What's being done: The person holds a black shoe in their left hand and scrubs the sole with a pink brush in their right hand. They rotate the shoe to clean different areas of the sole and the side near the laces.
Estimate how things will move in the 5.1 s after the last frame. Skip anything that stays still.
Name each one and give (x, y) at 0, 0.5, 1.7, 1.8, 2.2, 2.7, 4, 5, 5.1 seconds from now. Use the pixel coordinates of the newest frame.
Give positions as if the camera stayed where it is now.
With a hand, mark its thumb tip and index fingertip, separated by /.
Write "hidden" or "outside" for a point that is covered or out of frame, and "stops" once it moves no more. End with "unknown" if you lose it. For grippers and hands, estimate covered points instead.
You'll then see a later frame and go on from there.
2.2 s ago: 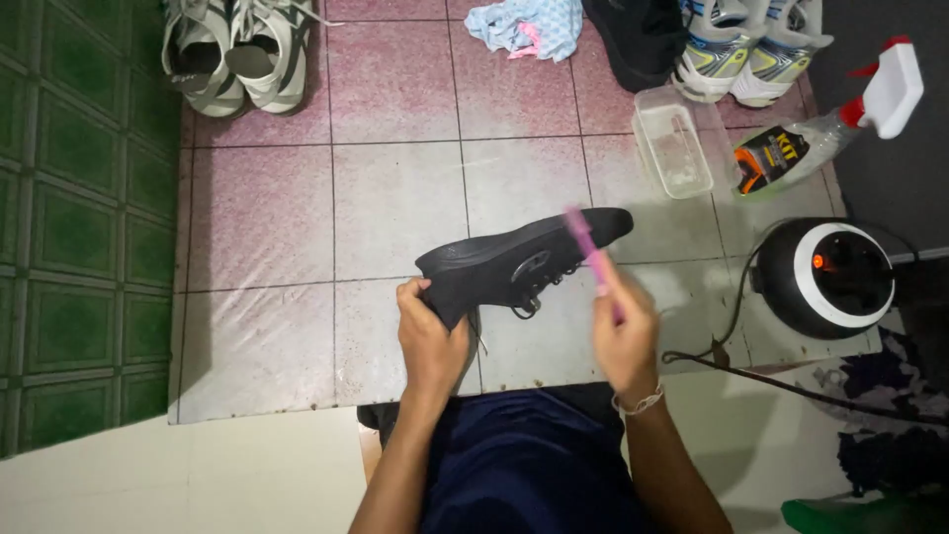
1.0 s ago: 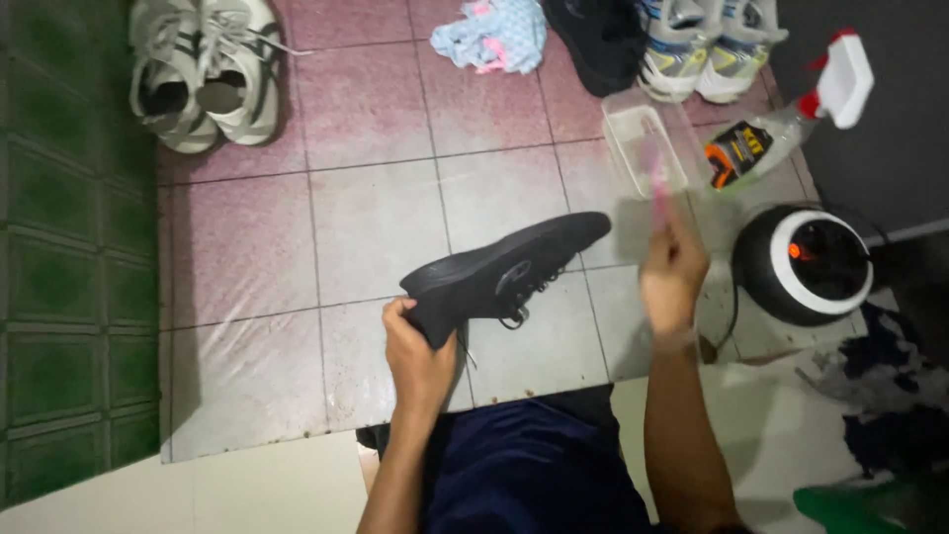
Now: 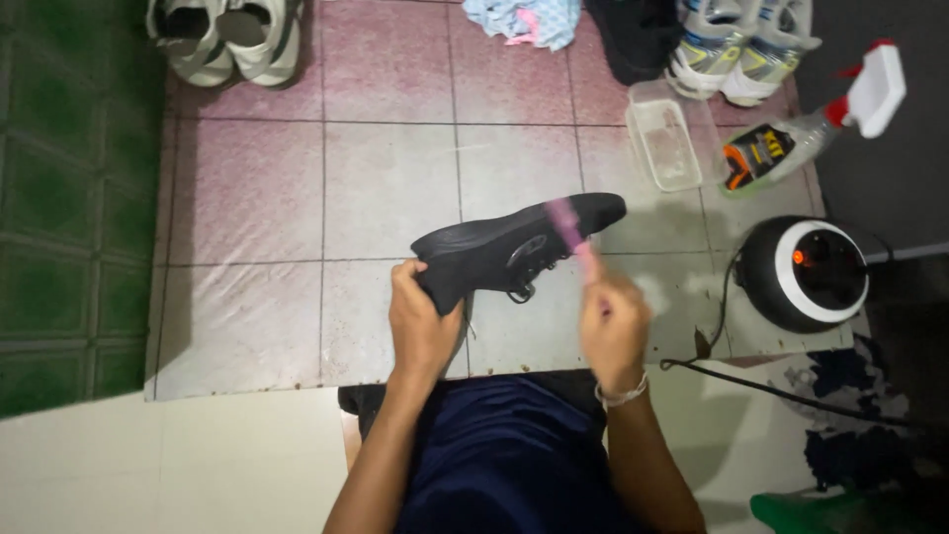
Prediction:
pink toothbrush: (580, 249) (592, 244) (561, 261) (600, 243) (560, 252) (561, 249) (592, 238) (593, 247) (573, 255)
right hand: (593, 280)/(582, 278) (608, 280)/(601, 248) (576, 286)/(568, 259) (609, 273)/(606, 243) (575, 281)/(567, 251) (576, 270)/(562, 242) (612, 273)/(601, 241) (616, 285)/(603, 248) (601, 291)/(585, 258)

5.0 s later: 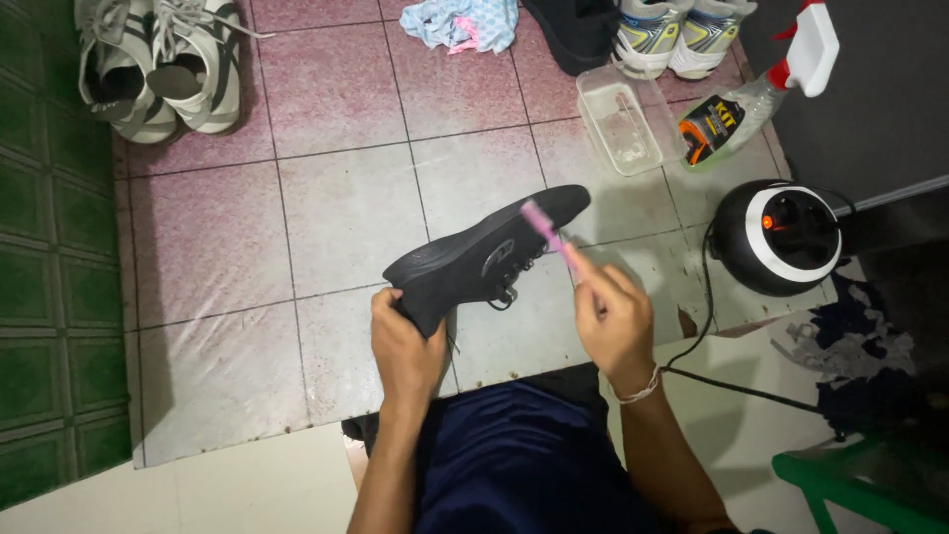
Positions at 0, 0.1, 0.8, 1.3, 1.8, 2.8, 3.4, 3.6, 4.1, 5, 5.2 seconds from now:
pink toothbrush: (559, 246) (541, 257) (535, 257) (547, 256) (559, 245) (548, 252) (556, 248) (529, 264) (535, 259) (556, 269) (576, 258)
right hand: (589, 281)/(569, 247) (574, 289)/(552, 259) (568, 288)/(545, 258) (559, 278)/(546, 249) (573, 277)/(560, 254) (568, 282)/(556, 248) (580, 278)/(565, 251) (555, 290)/(538, 264) (550, 287)/(537, 255) (574, 297)/(564, 264) (591, 289)/(591, 256)

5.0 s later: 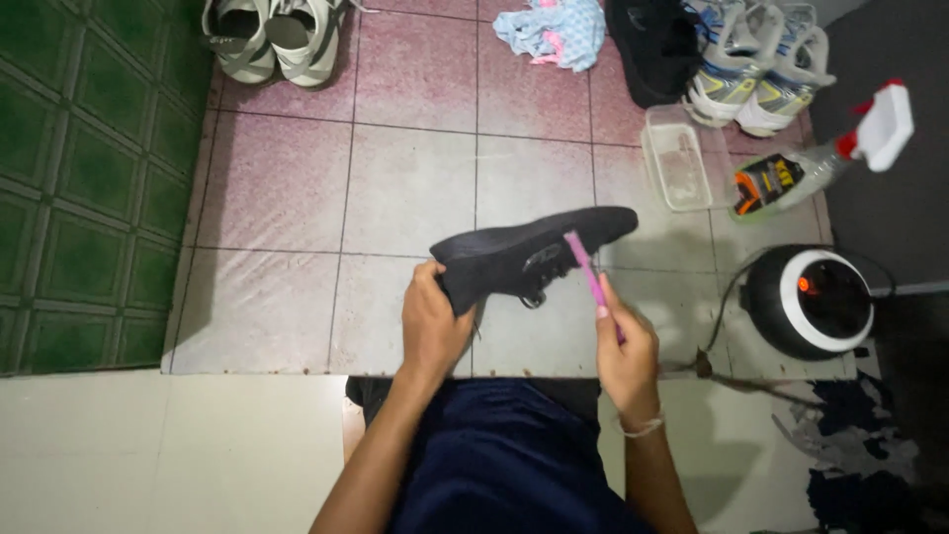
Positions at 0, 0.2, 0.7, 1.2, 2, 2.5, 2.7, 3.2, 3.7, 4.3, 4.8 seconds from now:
pink toothbrush: (593, 282) (615, 275) (687, 176) (606, 269) (599, 274) (616, 274) (583, 274) (617, 272) (586, 279) (573, 281) (597, 275)
left hand: (468, 294)/(441, 266) (470, 298)/(442, 267) (456, 320)/(441, 282) (460, 310)/(439, 278) stops
right hand: (604, 312)/(602, 278) (623, 308)/(630, 277) (691, 201)/(690, 176) (614, 297)/(610, 272) (606, 304)/(602, 276) (620, 301)/(619, 273) (600, 305)/(591, 280) (620, 297)/(622, 270) (598, 304)/(592, 278) (585, 305)/(578, 280) (602, 299)/(601, 268)

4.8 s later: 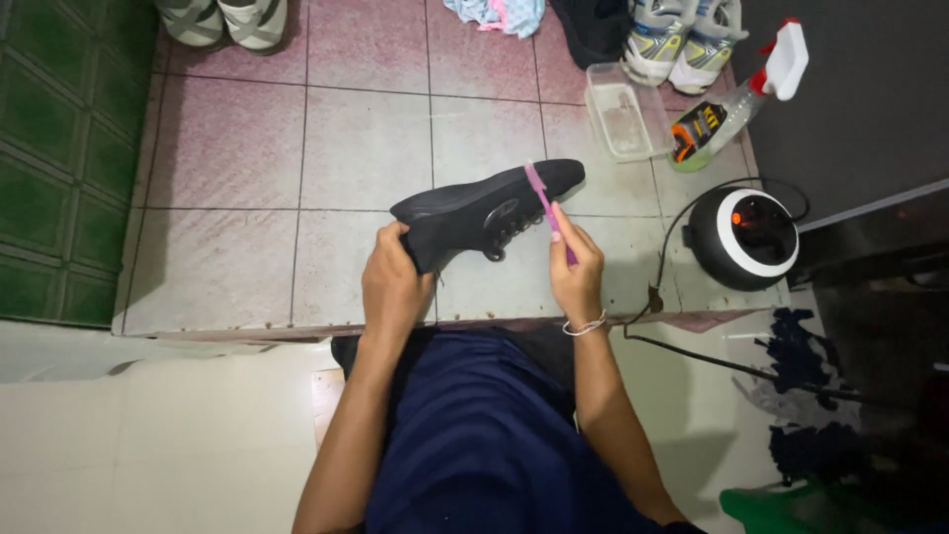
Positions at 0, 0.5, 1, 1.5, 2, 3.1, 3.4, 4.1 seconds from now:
pink toothbrush: (549, 209) (580, 191) (633, 144) (532, 213) (540, 214) (540, 211) (542, 208) (503, 226)
right hand: (556, 234)/(552, 201) (583, 222)/(585, 194) (634, 170)/(639, 145) (544, 239)/(534, 212) (551, 241)/(545, 211) (548, 239)/(546, 211) (548, 236)/(548, 206) (518, 248)/(510, 222)

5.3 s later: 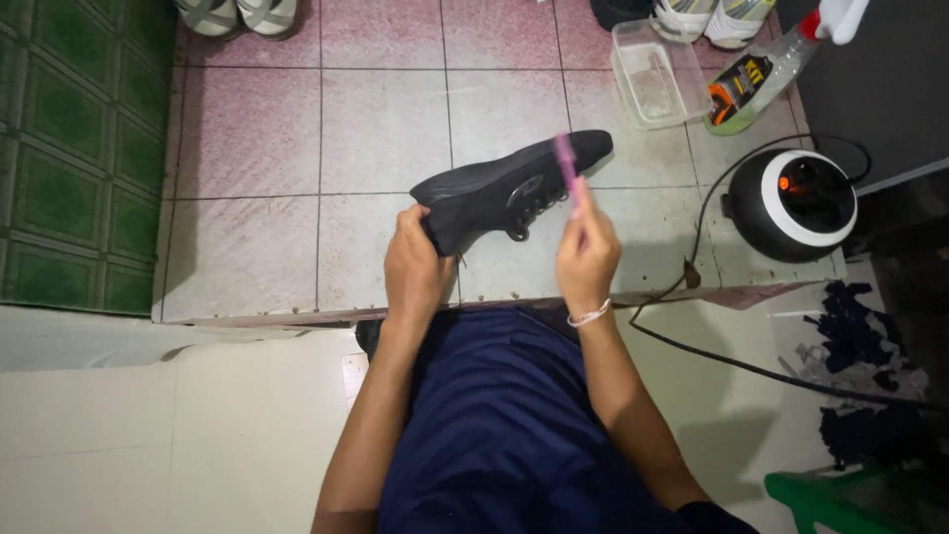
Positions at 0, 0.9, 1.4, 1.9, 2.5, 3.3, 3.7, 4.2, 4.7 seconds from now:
pink toothbrush: (574, 184) (520, 208) (556, 199) (564, 194) (531, 206) (527, 208) (529, 206) (539, 201) (589, 184)
right hand: (580, 217)/(580, 186) (538, 236)/(525, 218) (566, 230)/(556, 206) (566, 220)/(565, 193) (543, 229)/(533, 203) (546, 233)/(532, 208) (550, 231)/(536, 204) (554, 228)/(544, 203) (592, 217)/(595, 187)

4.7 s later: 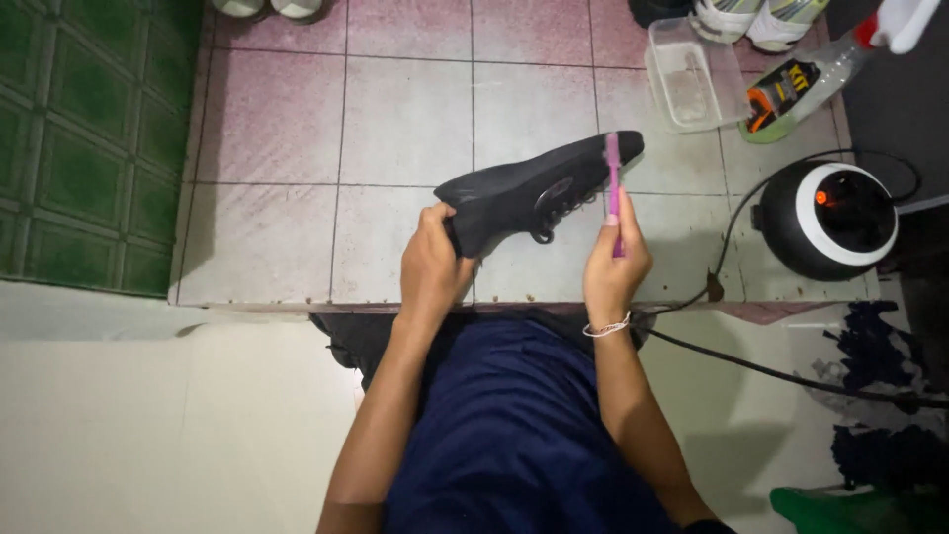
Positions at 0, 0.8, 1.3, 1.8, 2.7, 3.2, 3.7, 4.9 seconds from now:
pink toothbrush: (614, 190) (571, 201) (552, 211) (598, 200) (581, 204) (589, 201) (599, 193) (584, 195)
right hand: (614, 224)/(620, 193) (582, 230)/(575, 202) (567, 235)/(561, 210) (599, 230)/(601, 198) (589, 235)/(583, 208) (594, 230)/(594, 201) (601, 222)/(604, 195) (591, 228)/(593, 198)

